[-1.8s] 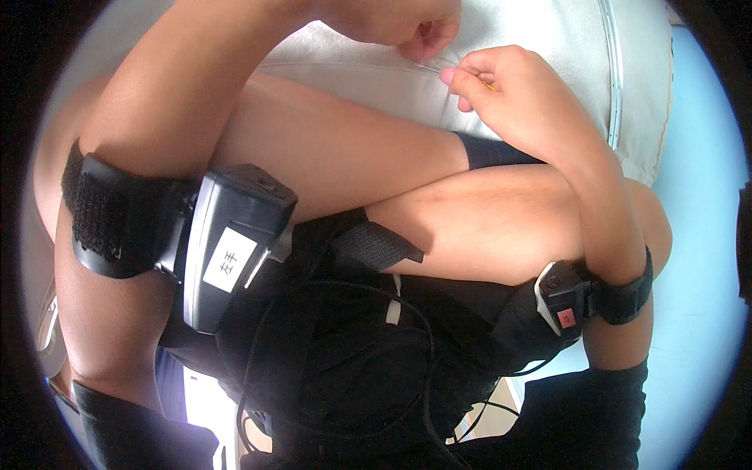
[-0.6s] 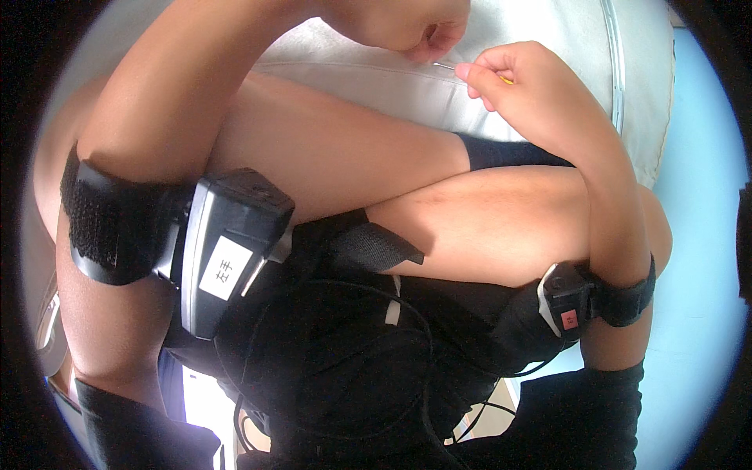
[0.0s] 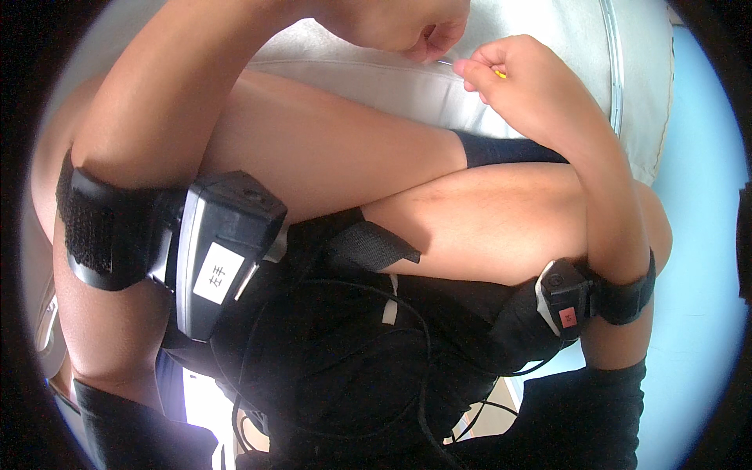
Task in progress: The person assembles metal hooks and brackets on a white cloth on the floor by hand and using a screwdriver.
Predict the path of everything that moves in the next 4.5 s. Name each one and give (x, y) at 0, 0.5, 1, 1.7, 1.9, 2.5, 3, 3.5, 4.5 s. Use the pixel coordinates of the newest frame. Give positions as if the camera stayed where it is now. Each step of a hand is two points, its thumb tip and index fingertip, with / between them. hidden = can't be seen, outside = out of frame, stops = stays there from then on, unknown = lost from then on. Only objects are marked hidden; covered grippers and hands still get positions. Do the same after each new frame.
small yellow-handled screwdriver: (479, 68) (468, 62) (469, 78) (448, 79) (448, 73) (465, 72) (462, 84) (447, 84) (472, 90)
left hand: (416, 44)/(407, 54) (424, 39)/(425, 43) (412, 37)/(397, 45) (413, 40)/(415, 49) (411, 34)/(414, 44) (407, 35)/(405, 46) (407, 35)/(405, 44) (397, 39)/(388, 50) (407, 48)/(405, 48)
right hand: (456, 67)/(477, 85) (453, 62)/(469, 74) (450, 76)/(478, 98) (424, 77)/(446, 98) (428, 72)/(448, 93) (446, 77)/(464, 94) (444, 80)/(462, 96) (435, 80)/(455, 102) (445, 79)/(492, 106)

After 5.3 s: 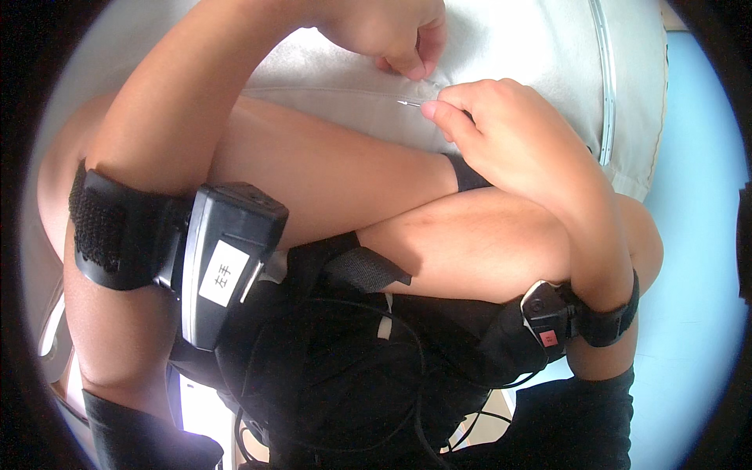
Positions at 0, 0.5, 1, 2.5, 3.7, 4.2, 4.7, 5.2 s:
small yellow-handled screwdriver: (451, 110) (452, 108) (456, 100) (443, 97) (436, 97) (455, 107) (458, 100) (456, 98)
right hand: (432, 111)/(460, 124) (444, 106)/(447, 112) (447, 97)/(447, 107) (435, 96)/(441, 102) (431, 95)/(439, 99) (439, 98)/(454, 104) (437, 94)/(452, 98) (436, 91)/(456, 98)

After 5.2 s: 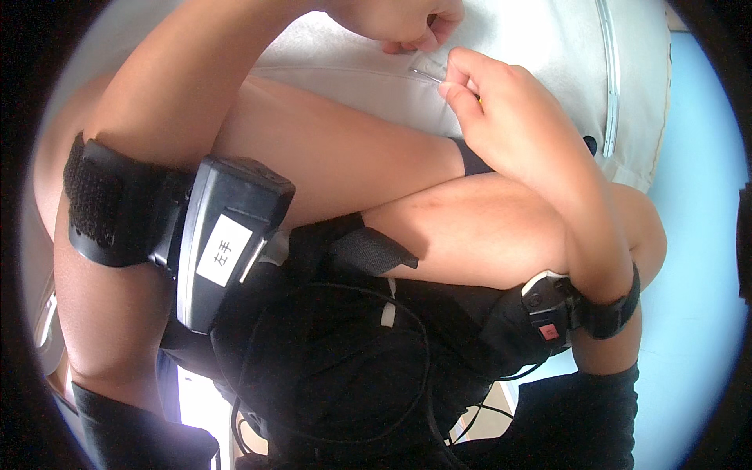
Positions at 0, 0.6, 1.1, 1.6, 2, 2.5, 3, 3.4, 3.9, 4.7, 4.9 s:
small yellow-handled screwdriver: (462, 90) (452, 94) (451, 99) (442, 114) (462, 135) (444, 98) (427, 87) (457, 93) (456, 87) (520, 66) (548, 40)
left hand: (424, 40)/(421, 43) (420, 42)/(420, 46) (423, 64)/(417, 59) (444, 81)/(442, 78) (436, 105)/(430, 96) (419, 60)/(420, 57) (411, 43)/(412, 45) (414, 36)/(417, 37) (416, 35)/(415, 37) (466, 3)/(451, 7) (413, 79)/(401, 67)
right hand: (443, 84)/(462, 91) (431, 87)/(448, 93) (446, 100)/(448, 99) (430, 112)/(443, 114) (451, 128)/(466, 133) (438, 97)/(441, 102) (419, 89)/(427, 94) (432, 84)/(450, 90) (436, 82)/(454, 89) (500, 62)/(531, 85) (532, 33)/(557, 61)

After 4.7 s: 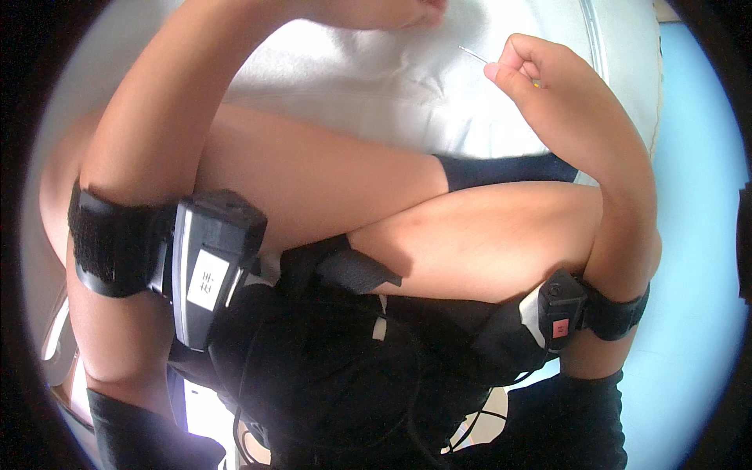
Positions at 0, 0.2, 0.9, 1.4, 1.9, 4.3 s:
small yellow-handled screwdriver: (511, 72) (538, 43) (587, 8) (594, 11) (601, 15) (580, 3)
left hand: (454, 10)/(439, 15) (405, 90)/(393, 78) (383, 32)/outside (324, 31)/(374, 2) (382, 104)/(426, 75) unknown
right hand: (490, 68)/(523, 90) (521, 38)/(548, 65) (596, 22)/(583, 38) (571, 20)/(549, 15) (606, 49)/(587, 52) (599, 37)/(575, 36)

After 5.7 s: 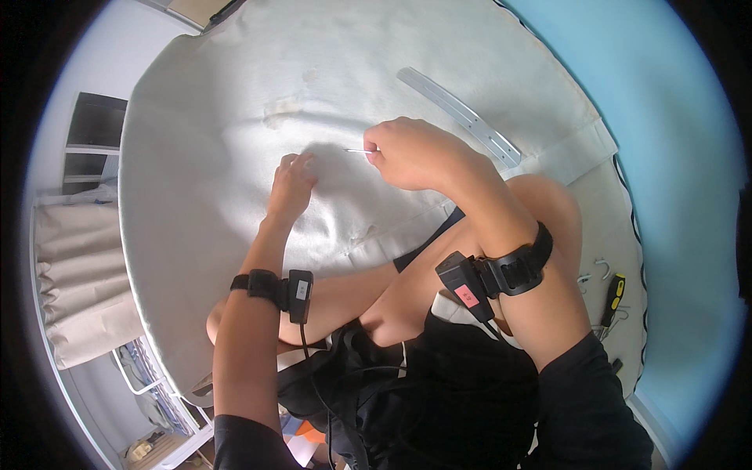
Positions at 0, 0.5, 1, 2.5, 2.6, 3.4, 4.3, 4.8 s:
small yellow-handled screwdriver: (374, 152) (364, 148) (363, 147) (356, 151) (355, 151) (364, 149) (399, 380) (429, 406)
left hand: (310, 176)/(311, 154) (362, 230)/(362, 225) (362, 236)/(356, 229) (360, 233)/(354, 229) (361, 233)/(355, 229) (360, 235)/(346, 239) (344, 376)/(353, 358) (388, 400)/(397, 398)
right hand: (377, 156)/(385, 160) (375, 152)/(382, 154) (376, 152)/(380, 156) (373, 153)/(373, 159) (372, 153)/(372, 158) (376, 157)/(376, 161) (428, 402)/(418, 379) (446, 425)/(471, 413)

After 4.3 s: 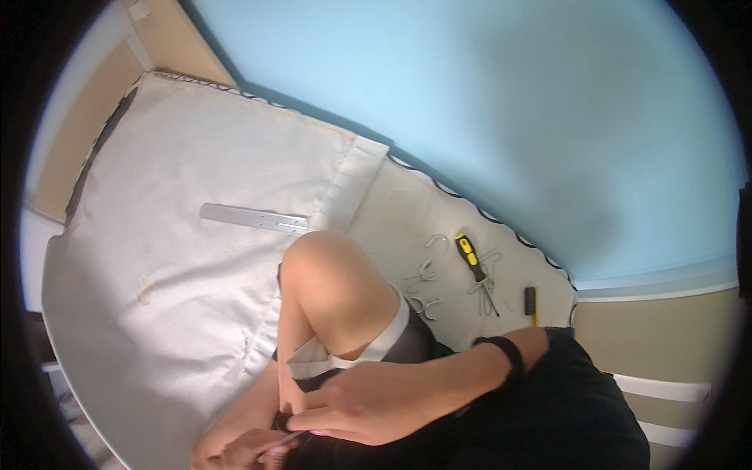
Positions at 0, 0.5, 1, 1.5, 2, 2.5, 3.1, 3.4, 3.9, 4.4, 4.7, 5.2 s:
small yellow-handled screwdriver: (296, 434) (328, 439) (509, 252) (467, 339) (458, 361) stops
large black and yellow screwdriver: (478, 273) (478, 273) (478, 273) (478, 273) (471, 265) (502, 284) (473, 335) (472, 333) (470, 329) (468, 319) (427, 352) (437, 277)
left hand: (274, 451)/(269, 436) (301, 450)/(301, 445) (278, 424)/(310, 376) (323, 371)/(288, 331) (316, 378)/(282, 341) (208, 257)/(222, 260) (221, 228)/(229, 233) (199, 281)/(211, 275) (136, 370)/(145, 355) (149, 383)/(156, 371) (145, 390)/(151, 379) (144, 383)/(152, 375)
right hand: (319, 437)/(301, 426) (350, 446)/(357, 428) (503, 266)/(499, 256) (470, 337)/(475, 324) (459, 270)/(469, 242) (489, 271)/(491, 257) (450, 344)/(457, 328) (446, 341)/(457, 327) (443, 333)/(453, 315) (443, 321)/(454, 301) (406, 357)/(400, 348) (427, 279)/(426, 267)

